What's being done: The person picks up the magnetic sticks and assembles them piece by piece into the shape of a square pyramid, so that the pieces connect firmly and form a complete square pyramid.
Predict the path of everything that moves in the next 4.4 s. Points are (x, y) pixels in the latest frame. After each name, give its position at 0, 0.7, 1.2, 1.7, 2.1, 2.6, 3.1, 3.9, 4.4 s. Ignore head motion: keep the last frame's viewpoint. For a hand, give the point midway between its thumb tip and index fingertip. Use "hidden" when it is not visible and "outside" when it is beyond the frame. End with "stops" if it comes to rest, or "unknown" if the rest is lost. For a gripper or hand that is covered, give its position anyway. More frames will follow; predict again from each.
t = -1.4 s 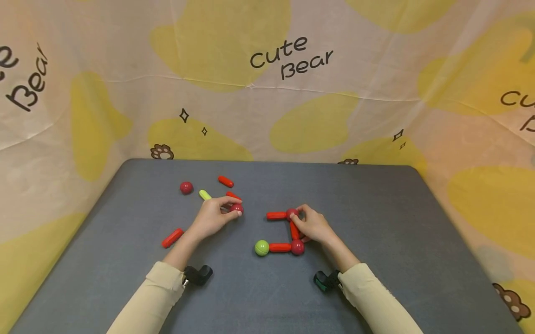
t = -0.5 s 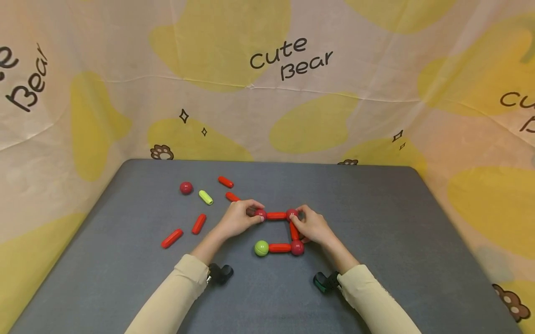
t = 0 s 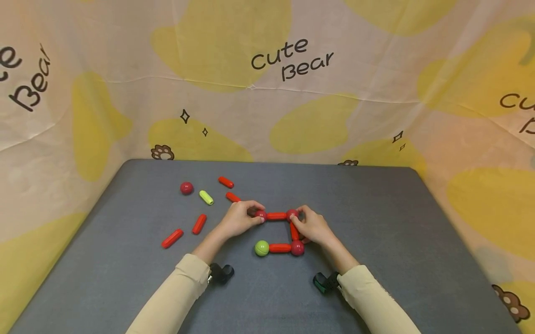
red magnetic stick: (199, 224) hidden hidden (200, 222) (204, 223) (224, 225) (243, 230) (253, 230) (259, 229)
left hand: (261, 215) (234, 210) (201, 213) (200, 218) (203, 221) (223, 224) (241, 228) (252, 227) (256, 227)

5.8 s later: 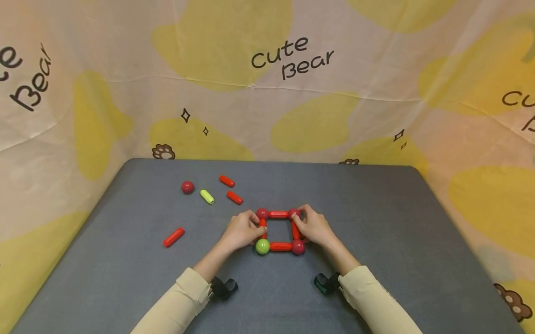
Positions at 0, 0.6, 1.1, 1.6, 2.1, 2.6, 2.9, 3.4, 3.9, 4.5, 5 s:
red magnetic stick: (174, 237) (174, 237) (174, 237) (174, 237) (175, 237) (178, 234) (190, 227) (219, 223) (250, 227) (263, 235) (264, 237)
left hand: (259, 227) (230, 220) (186, 220) (170, 228) (171, 238) (174, 237) (186, 230) (217, 225) (248, 232) (262, 240) (262, 243)

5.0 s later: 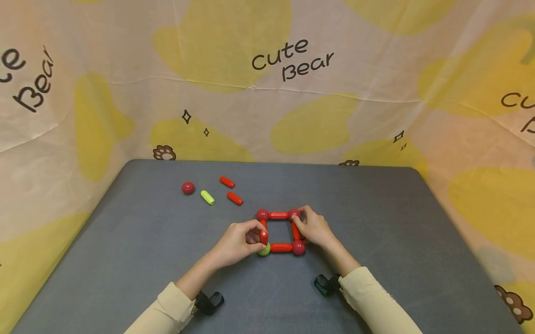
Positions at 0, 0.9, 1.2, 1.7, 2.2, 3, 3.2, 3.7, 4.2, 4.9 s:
red magnetic ball: (262, 215) (263, 215) (262, 215) (258, 220) (255, 226) (254, 232) stops
red magnetic stick: (264, 226) (263, 227) (263, 228) (265, 234) (267, 239) stops
red magnetic stick: (264, 238) (264, 238) (265, 239) (276, 239) (281, 241) stops
left hand: (262, 243) (260, 215) (261, 214) (256, 220) (253, 227) (240, 204) (238, 198) (241, 198) (238, 202) (240, 202)
right hand: (292, 215) (296, 241) (295, 240) (298, 228) (296, 223) stops

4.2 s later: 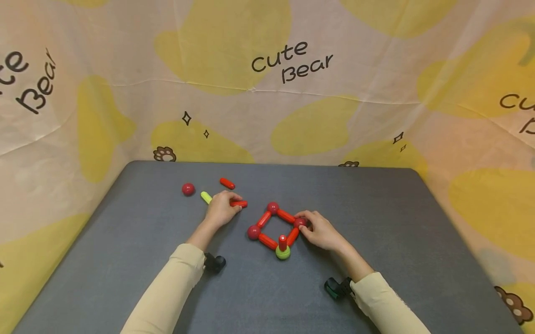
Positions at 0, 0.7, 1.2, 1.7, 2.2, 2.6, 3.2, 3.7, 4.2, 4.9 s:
red magnetic ball: (253, 232) (253, 232) (253, 232) (253, 232) (253, 232) (253, 232) (254, 232) (256, 239) (264, 247) (269, 250)
red magnetic stick: (267, 241) (267, 241) (267, 241) (267, 241) (267, 241) (267, 241) (267, 241) (272, 241) (279, 239) (284, 238)
red magnetic stick: (283, 242) (283, 242) (283, 242) (283, 242) (283, 242) (283, 242) (283, 242) (290, 235) (295, 226) (297, 221)
red magnetic stick: (239, 203) (241, 202) (248, 209) (254, 220) (255, 223) (255, 223) (254, 224) (256, 229) (264, 238) (270, 240)
left hand: (237, 203) (240, 203) (246, 212) (252, 223) (253, 225) (251, 226) (251, 230) (252, 237) (256, 244) (245, 221)
right hand: (295, 223) (295, 223) (295, 224) (295, 223) (295, 223) (302, 223) (293, 245) (289, 239) (289, 231) (291, 228)

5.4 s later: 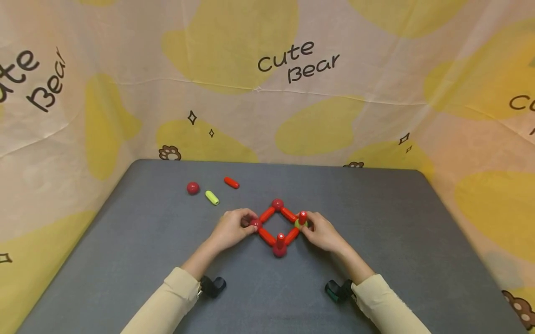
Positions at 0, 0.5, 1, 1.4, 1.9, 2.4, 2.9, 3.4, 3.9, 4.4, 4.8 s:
lime green magnetic stick: (212, 198) (212, 198) (212, 198) (212, 198) (214, 199) (218, 203) (220, 203) (233, 203) (245, 207) (255, 215) (257, 218)
left hand: (254, 224) (250, 223) (220, 194) (213, 191) (213, 195) (218, 202) (220, 204) (232, 204) (244, 208) (254, 217) (257, 221)

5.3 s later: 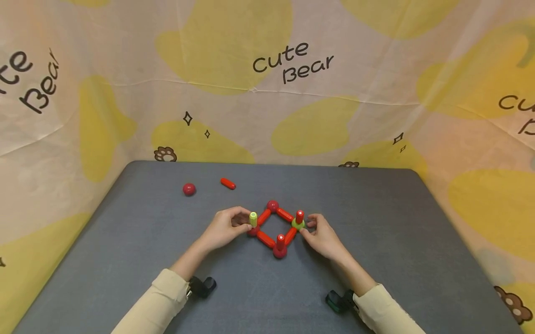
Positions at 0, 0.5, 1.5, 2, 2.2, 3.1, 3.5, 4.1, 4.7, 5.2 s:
red magnetic ball: (280, 251) (280, 251) (299, 230) (301, 225) stops
red magnetic stick: (290, 237) (290, 236) (290, 219) stops
red magnetic stick: (300, 217) (298, 215) (284, 199) stops
red magnetic stick: (280, 241) (281, 241) (300, 224) (303, 220) stops
lime green magnetic stick: (253, 219) (252, 221) (269, 238) (275, 239) stops
left hand: (249, 222) (248, 230) (262, 247) (266, 250) (264, 243) (227, 177) (228, 177) (228, 184) (229, 189) (233, 191)
right hand: (301, 225) (288, 248) (292, 230) (294, 226) stops

